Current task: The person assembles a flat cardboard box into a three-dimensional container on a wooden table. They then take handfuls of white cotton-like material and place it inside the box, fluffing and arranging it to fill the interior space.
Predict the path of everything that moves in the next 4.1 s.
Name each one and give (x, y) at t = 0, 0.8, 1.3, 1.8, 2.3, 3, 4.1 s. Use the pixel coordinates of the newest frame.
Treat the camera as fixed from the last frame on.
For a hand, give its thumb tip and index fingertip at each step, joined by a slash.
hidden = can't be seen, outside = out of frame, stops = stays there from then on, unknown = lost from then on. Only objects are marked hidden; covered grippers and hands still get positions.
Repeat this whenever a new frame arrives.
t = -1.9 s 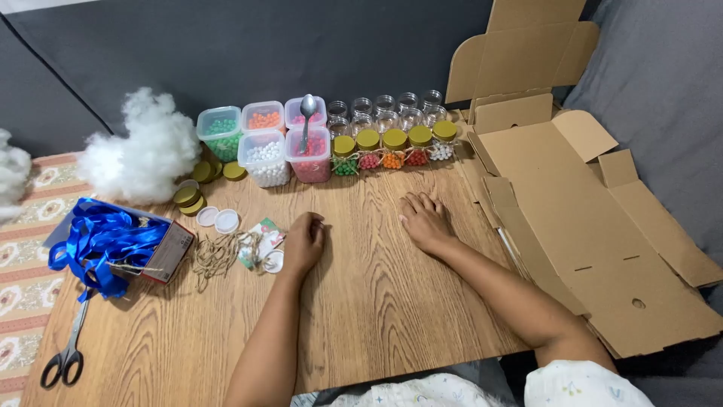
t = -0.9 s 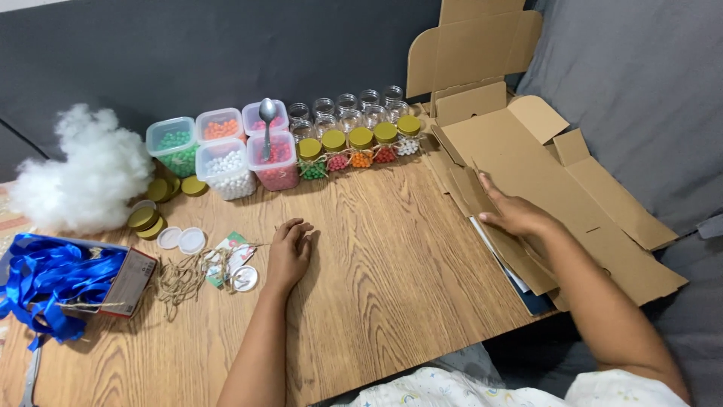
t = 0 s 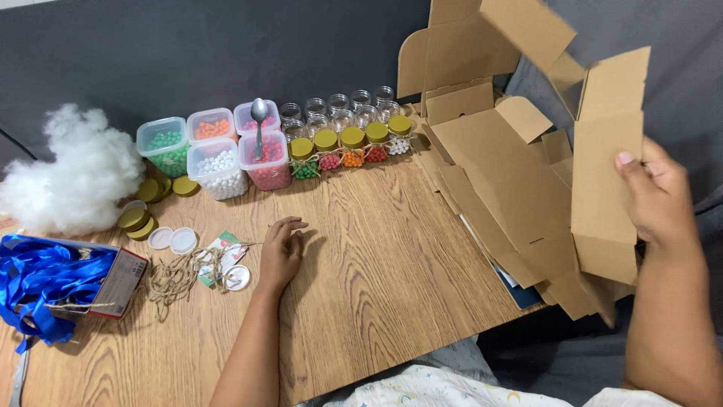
brown cardboard mailer box: (593, 130) (395, 205) (370, 207) (360, 219) (354, 221) (354, 220) (353, 214)
left hand: (297, 235)/(305, 226) (285, 227)/(290, 218) (324, 238)/(298, 203) (292, 238)/(296, 216) (284, 236)/(284, 215) (287, 242)/(290, 217) (310, 313)/(324, 264)
right hand: (621, 154)/(614, 134) (360, 228)/(358, 214) (311, 226)/(314, 215) (344, 245)/(338, 231) (366, 275)/(361, 259) (432, 344)/(394, 322) (411, 316)/(391, 311)

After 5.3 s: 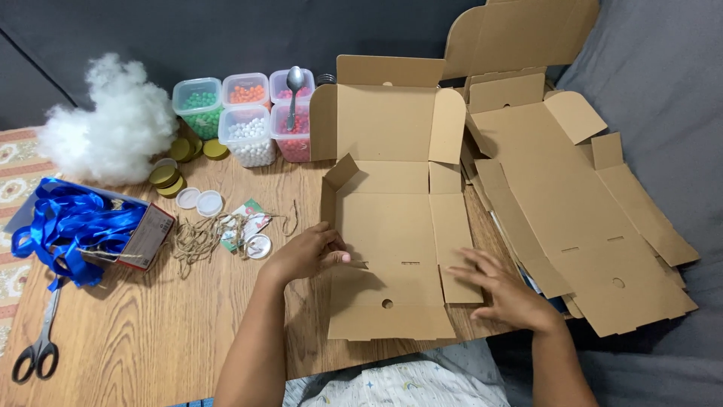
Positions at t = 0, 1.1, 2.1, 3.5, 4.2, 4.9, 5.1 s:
brown cardboard mailer box: (386, 203) (389, 204) (389, 204) (388, 177) stops
left hand: (349, 258)/(342, 252) (363, 269)/(343, 248) (366, 263)/(341, 250) (354, 282)/(353, 240) (346, 266)/(343, 263) (354, 256)/(352, 219) (350, 244)/(346, 211)
right hand: (473, 319)/(444, 273) (418, 265)/(406, 256) (446, 341)/(406, 269) (421, 266)/(425, 241) (422, 267)/(426, 265) (428, 256)/(439, 213) (431, 259)/(444, 211)

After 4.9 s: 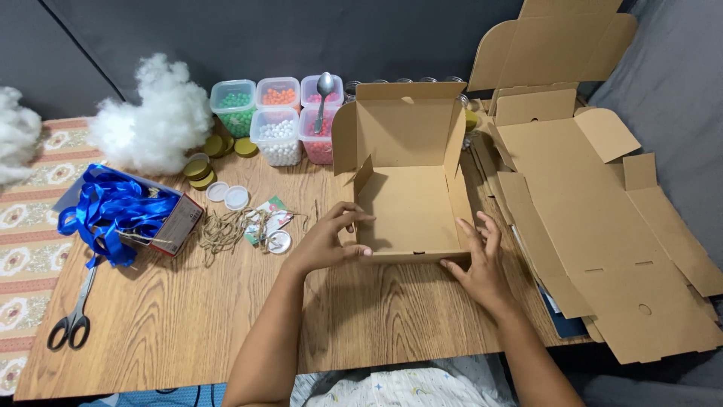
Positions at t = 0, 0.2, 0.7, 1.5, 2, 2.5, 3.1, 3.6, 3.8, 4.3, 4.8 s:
brown cardboard mailer box: (407, 175) (408, 177) (408, 181) (408, 183) (406, 186) (415, 194) (409, 191) (406, 208) (402, 212) (390, 225) (390, 216)
left hand: (370, 257)/(370, 220) (366, 245)/(364, 212) (360, 230)/(360, 205) (363, 216)/(361, 192) (356, 230)/(371, 203) (352, 236)/(372, 198) (352, 231)/(366, 193) (346, 221)/(327, 198) (344, 219)/(314, 190) (333, 207)/(303, 189) (333, 205)/(289, 194)
right hand: (444, 263)/(457, 221) (446, 266)/(463, 219) (447, 275)/(464, 224) (457, 266)/(486, 208) (460, 179)/(468, 166) (481, 167)/(485, 162) (473, 177)/(474, 167) (463, 194)/(465, 166) (461, 201)/(469, 173) (448, 194)/(439, 175) (466, 188)/(445, 180)

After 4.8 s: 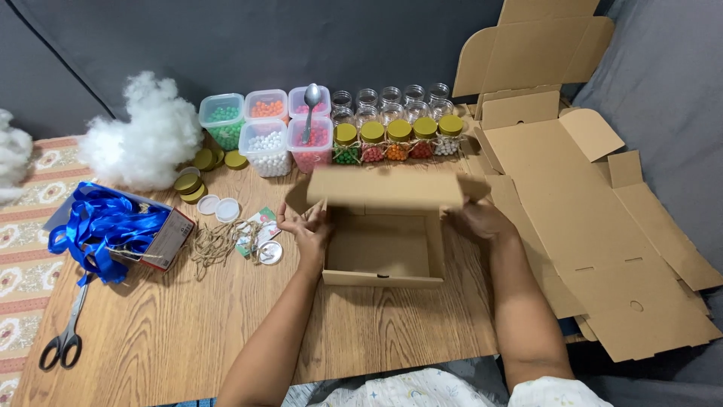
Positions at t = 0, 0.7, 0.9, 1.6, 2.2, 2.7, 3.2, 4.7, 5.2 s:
brown cardboard mailer box: (384, 224) (384, 215) (383, 215) (243, 164) (187, 171) (191, 169) (188, 171) (182, 172) (181, 172)
gold-lidded jar of pink beads: (373, 142) (373, 142) (373, 142) (373, 142) (373, 142) (373, 142) (373, 142) (339, 221) (298, 230)
gold-lidded jar of orange beads: (399, 140) (399, 140) (399, 140) (399, 140) (399, 140) (399, 140) (399, 140) (370, 212) (327, 212)
gold-lidded jar of red beads: (424, 138) (424, 138) (424, 138) (424, 138) (421, 146) (348, 190) hidden (296, 178) (296, 178)
gold-lidded jar of white beads: (448, 135) (448, 135) (448, 135) (448, 135) (444, 138) (371, 181) (321, 176) stops
left hand: (327, 215)/(283, 205) (336, 235)/(302, 197) (334, 235)/(319, 202) (236, 213)/(240, 215) (193, 229)/(193, 213) (200, 224)/(199, 204) (198, 225)/(195, 207) stops
right hand: (457, 194)/(437, 187) (452, 179)/(436, 183) (451, 177)/(433, 179) (430, 145)/(422, 144) (417, 146)/(424, 129) (341, 201)/(349, 174) (300, 196)/(300, 174) (334, 248)/(339, 210) (289, 253)/(307, 229)

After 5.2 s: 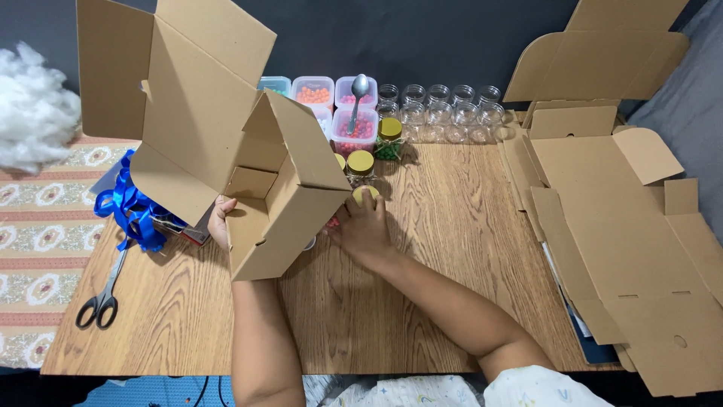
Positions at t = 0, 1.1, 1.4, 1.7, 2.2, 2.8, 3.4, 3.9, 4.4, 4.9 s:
brown cardboard mailer box: (224, 147) (230, 147) (233, 145) (227, 146) (229, 136) (450, 142) (444, 174) (443, 184) stops
gold-lidded jar of green beads: (389, 139) (423, 183) (381, 241) (346, 238) stops
gold-lidded jar of pink beads: (337, 217) (336, 201) stops
left hand: (231, 201)/(231, 183) (239, 199)/(238, 180) (241, 198)/(240, 179) (236, 200)/(235, 181) (236, 198)/(232, 178) (393, 164)/(390, 156) (409, 183)/(407, 170) (410, 194)/(398, 177) (405, 193)/(397, 181) (418, 198)/(407, 188)
right hand: (325, 239)/(342, 218) (445, 210)/(423, 179) (408, 266)/(375, 242) (365, 257)/(345, 240) (404, 236)/(382, 215) (553, 192)/(544, 163) (506, 220)/(507, 191) (507, 224)/(513, 199) stops

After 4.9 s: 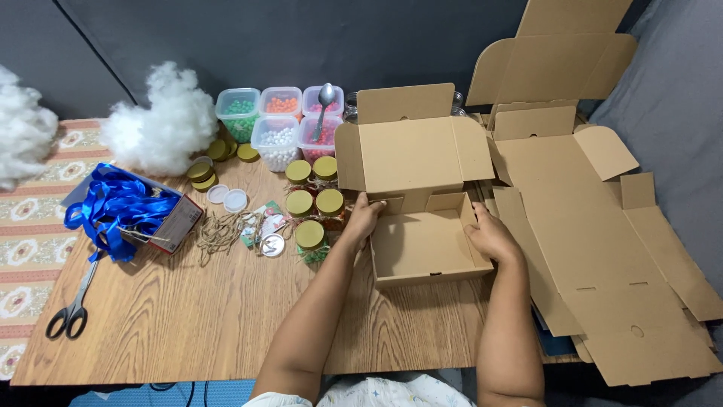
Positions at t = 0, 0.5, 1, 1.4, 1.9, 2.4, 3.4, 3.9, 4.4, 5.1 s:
brown cardboard mailer box: (417, 192) (414, 177) (420, 186) (417, 175) (415, 175) (417, 167) stops
clump of white cotton stuffing: (162, 124) (162, 124) (162, 124) (162, 124) (162, 124) (162, 124) (171, 120) (214, 38) (550, 134) (580, 182)
left hand: (387, 204)/(378, 195) (371, 191)/(367, 192) (386, 190)/(377, 195) (383, 179)/(356, 169) (371, 177)/(343, 141) (215, 114)/(149, 71) (181, 132)/(166, 128) (216, 86)/(199, 65) (507, 169)/(537, 127) (544, 231)/(595, 202)
right hand: (468, 230)/(474, 206) (496, 198)/(481, 193) (473, 211)/(475, 196) (469, 212)/(474, 194) (466, 205)/(479, 183) (467, 206)/(469, 183) (463, 206)/(466, 188) (468, 201)/(470, 181) (546, 241)/(550, 216) (583, 260)/(601, 216)

